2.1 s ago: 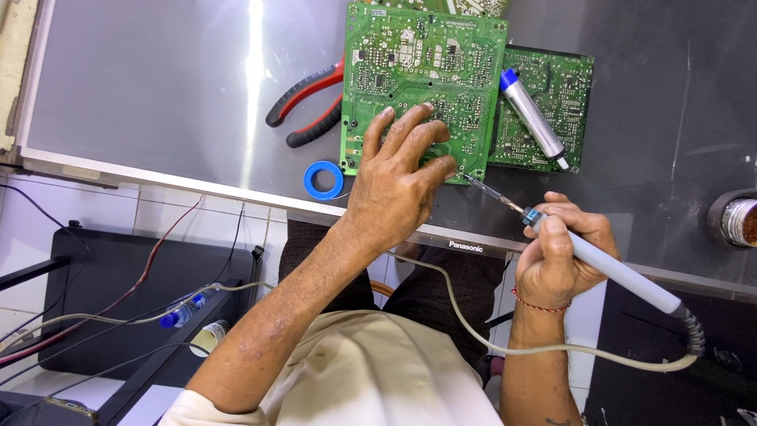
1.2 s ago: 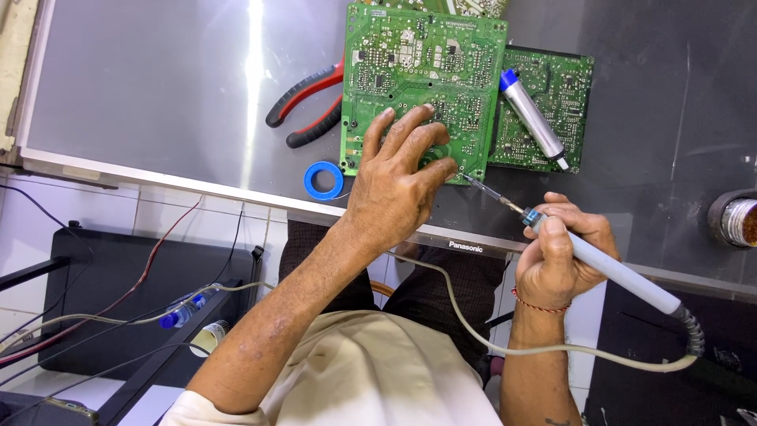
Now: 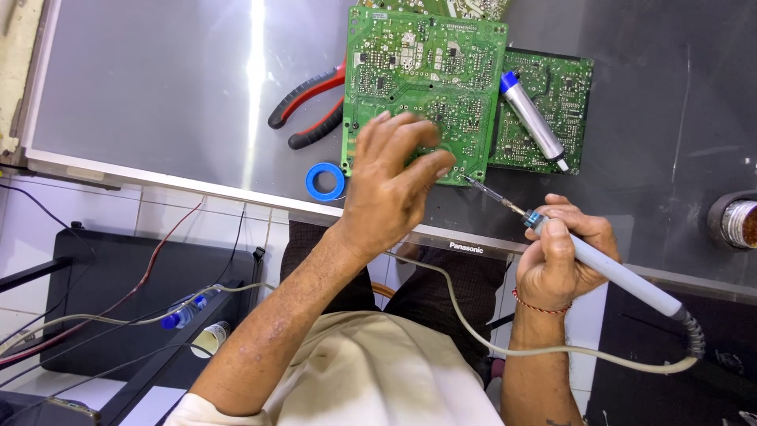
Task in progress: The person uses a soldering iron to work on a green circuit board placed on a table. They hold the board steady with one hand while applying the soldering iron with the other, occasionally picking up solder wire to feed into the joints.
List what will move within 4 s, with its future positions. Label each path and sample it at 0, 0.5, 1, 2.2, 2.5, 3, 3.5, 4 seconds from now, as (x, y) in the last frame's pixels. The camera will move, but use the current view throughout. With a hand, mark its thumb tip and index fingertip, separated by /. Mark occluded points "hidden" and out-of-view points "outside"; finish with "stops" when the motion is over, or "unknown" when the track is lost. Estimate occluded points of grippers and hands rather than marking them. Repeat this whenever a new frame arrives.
thin silver solder wire: hidden (427, 167) (454, 173) stops
left hand: (437, 158)/(447, 155) (425, 177)/(423, 155) (438, 166)/(441, 169) (443, 162)/(447, 167) stops

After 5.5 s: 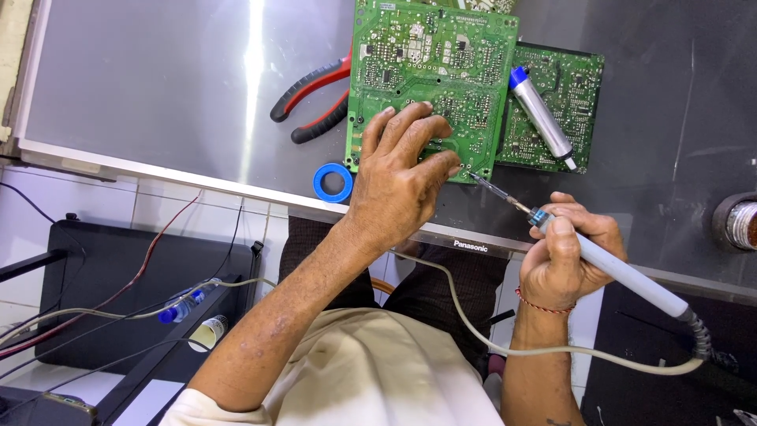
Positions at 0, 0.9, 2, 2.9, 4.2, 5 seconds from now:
right hand: (560, 221)/(563, 222) (561, 223)/(563, 223) (567, 224)/(567, 222) (560, 220)/(562, 220) (536, 197)/(544, 199) (537, 197)/(546, 199)

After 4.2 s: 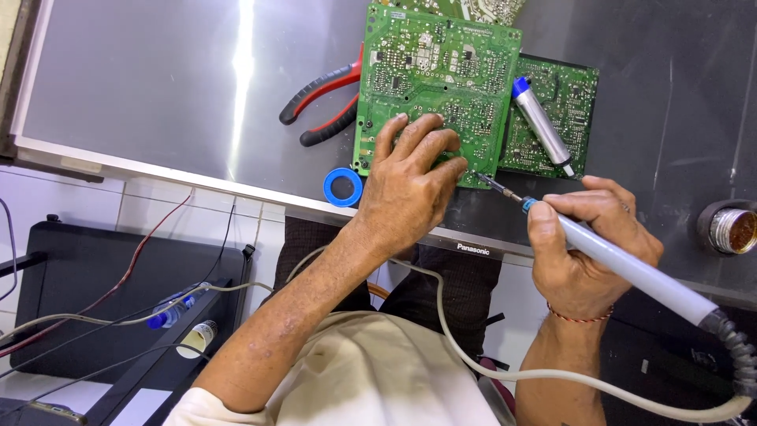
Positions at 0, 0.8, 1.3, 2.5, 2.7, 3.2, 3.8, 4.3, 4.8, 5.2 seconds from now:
soldering iron with gray-blue handle: (595, 246) (595, 247) (592, 246) (599, 246) (606, 251) (608, 257) (599, 259) (589, 252) (592, 239) (589, 241)
left hand: (461, 165)/(461, 164) (458, 162)/(457, 167) (460, 161)/(457, 166) (458, 161)/(457, 166) (448, 160)/(455, 163) (441, 156)/(459, 142) (438, 157)/(452, 138) (444, 153)/(444, 158) (449, 157)/(452, 158) (444, 154)/(453, 158)
right hand: (543, 202)/(549, 204) (544, 202)/(551, 203) (541, 201)/(547, 205) (549, 200)/(552, 205) (558, 207)/(561, 210) (563, 214)/(568, 216) (555, 217)/(560, 215) (550, 210)/(550, 211) (547, 200)/(548, 205) (544, 201)/(547, 206)

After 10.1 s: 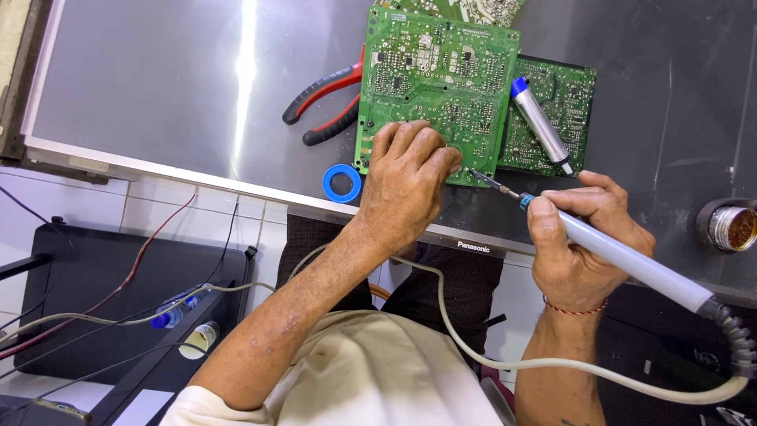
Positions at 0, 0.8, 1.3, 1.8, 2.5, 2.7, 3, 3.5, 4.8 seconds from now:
soldering iron with gray-blue handle: (589, 239) (641, 265) (617, 253) (585, 223) (558, 235) (588, 234) (598, 238) stops
blue solder spool: (342, 183) (342, 183) (342, 183) (342, 183) (342, 183) (342, 183) (342, 183) (288, 147) (291, 156)
thin silver solder wire: hidden hidden (440, 144) hidden hidden hidden hidden (379, 121) (329, 174)
left hand: (448, 156)/(452, 160) (445, 156)/(444, 154) (425, 146)/(424, 144) (406, 181)/(401, 180) (387, 172)/(386, 171) (386, 170)/(387, 168) (393, 168)/(396, 166) (363, 124)/(371, 127) (282, 199)/(292, 196)
right hand: (544, 198)/(547, 200) (623, 243)/(629, 245) (609, 239)/(598, 236) (577, 205)/(563, 194) (546, 219)/(538, 208) (575, 216)/(571, 210) (582, 215)/(578, 212) stops

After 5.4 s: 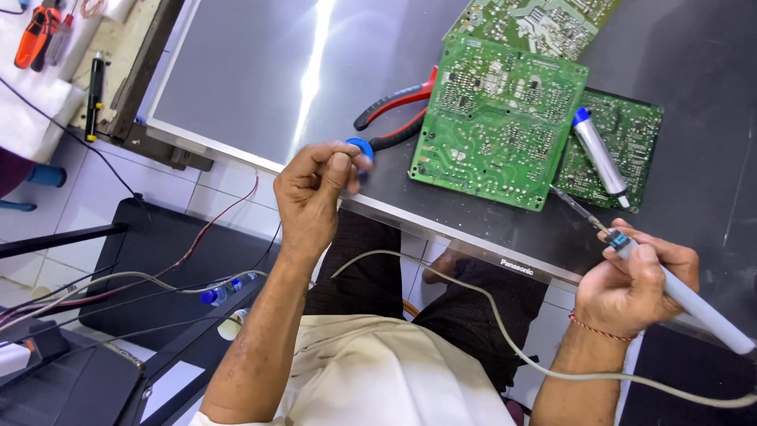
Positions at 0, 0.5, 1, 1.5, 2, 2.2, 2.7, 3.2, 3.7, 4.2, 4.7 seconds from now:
soldering iron with gray-blue handle: (653, 272) (649, 273) (648, 272) (647, 275) (646, 275) (645, 273) (640, 272) (634, 271) stops
thin silver solder wire: (376, 155) (362, 138) (366, 56) (518, 171) (515, 184) (517, 185) stops
left hand: (343, 154)/(357, 153) (360, 138)/(359, 150) (357, 71)/(364, 66) (501, 165)/(501, 163) (509, 178)/(506, 175) (507, 173)/(505, 177) (499, 174)/(502, 184) (503, 183)/(501, 184) stops
right hand: (644, 253)/(639, 247) (639, 254)/(635, 249) (636, 254)/(635, 249) (634, 256)/(632, 252) (623, 253)/(623, 248) (623, 249)/(625, 245) (617, 249)/(619, 246) (604, 245)/(609, 246) stops

